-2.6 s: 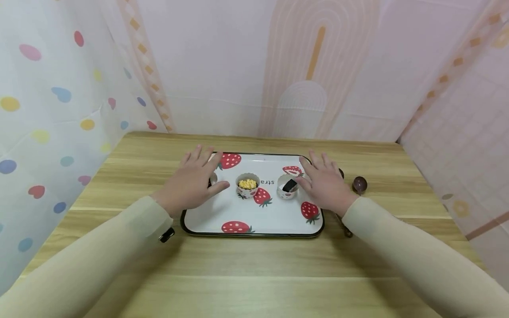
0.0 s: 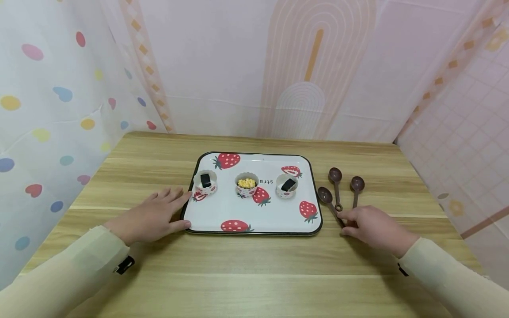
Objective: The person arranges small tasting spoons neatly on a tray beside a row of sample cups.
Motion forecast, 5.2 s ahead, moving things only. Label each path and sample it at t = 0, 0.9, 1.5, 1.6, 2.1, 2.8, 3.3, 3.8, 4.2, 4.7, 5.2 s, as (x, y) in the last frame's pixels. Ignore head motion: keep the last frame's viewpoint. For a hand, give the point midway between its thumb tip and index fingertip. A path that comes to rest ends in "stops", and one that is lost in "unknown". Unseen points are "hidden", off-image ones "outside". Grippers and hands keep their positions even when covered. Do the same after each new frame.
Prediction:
brown plastic spoon: (333, 209) (333, 209) (332, 209) (332, 209) (331, 209) (326, 199) (314, 193) (299, 187) (285, 187) (268, 184) (254, 182)
right hand: (324, 224) (327, 225) (326, 225) (326, 224) (327, 225) (321, 216) (310, 209) (298, 206) (284, 207) (267, 204) (251, 204)

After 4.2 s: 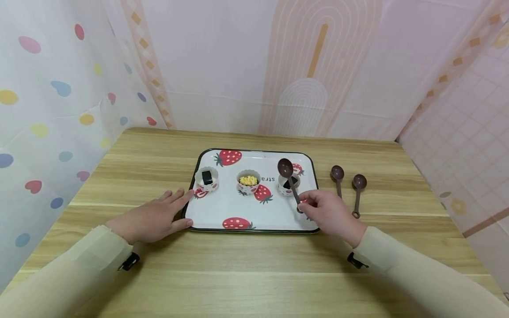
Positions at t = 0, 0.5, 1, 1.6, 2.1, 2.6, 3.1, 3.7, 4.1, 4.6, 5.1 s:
brown plastic spoon: (293, 186) (275, 182) (260, 181) (246, 180) (238, 182) (232, 184) (229, 186) (227, 187) stops
right hand: (286, 205) (269, 202) (253, 202) (238, 200) (229, 202) (223, 204) (218, 207) (216, 206) stops

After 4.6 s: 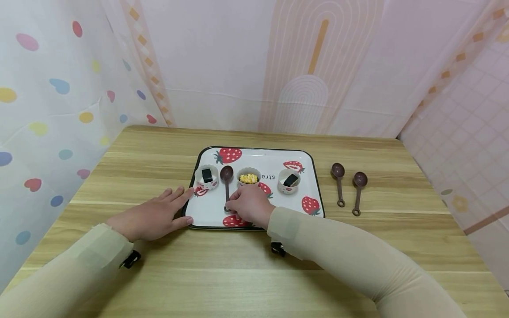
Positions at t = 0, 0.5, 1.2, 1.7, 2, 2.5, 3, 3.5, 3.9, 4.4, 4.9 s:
right hand: (215, 207) (215, 208) (215, 209) (216, 210) (216, 210) (216, 208) (220, 203) (231, 191) (242, 181) (259, 173) (273, 172)

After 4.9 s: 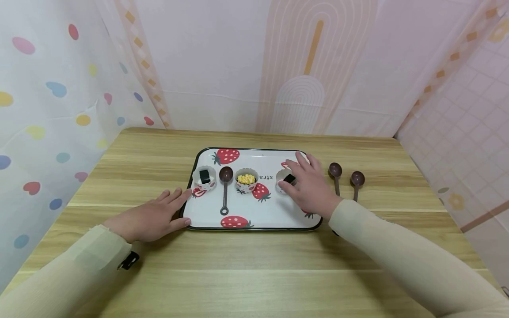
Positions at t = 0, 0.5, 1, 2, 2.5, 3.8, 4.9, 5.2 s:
right hand: (270, 172) (280, 173) (293, 174) (315, 176) (330, 182) (342, 206) stops

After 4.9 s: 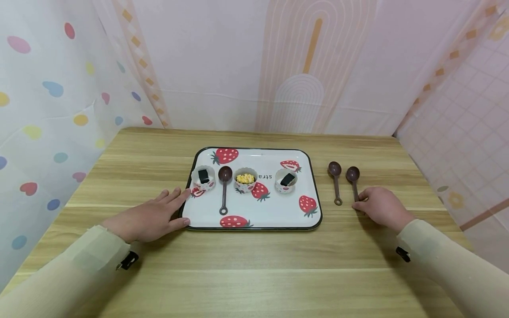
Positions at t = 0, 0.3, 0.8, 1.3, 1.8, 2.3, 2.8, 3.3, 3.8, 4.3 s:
brown plastic spoon: (355, 188) (355, 187) (352, 179) (348, 178) (343, 177) (335, 175) (326, 175) (319, 175) (308, 176) (297, 180)
right hand: (342, 204) (343, 203) (339, 197) (335, 195) (329, 195) (322, 195) (313, 195) (306, 195) (296, 197) (285, 201)

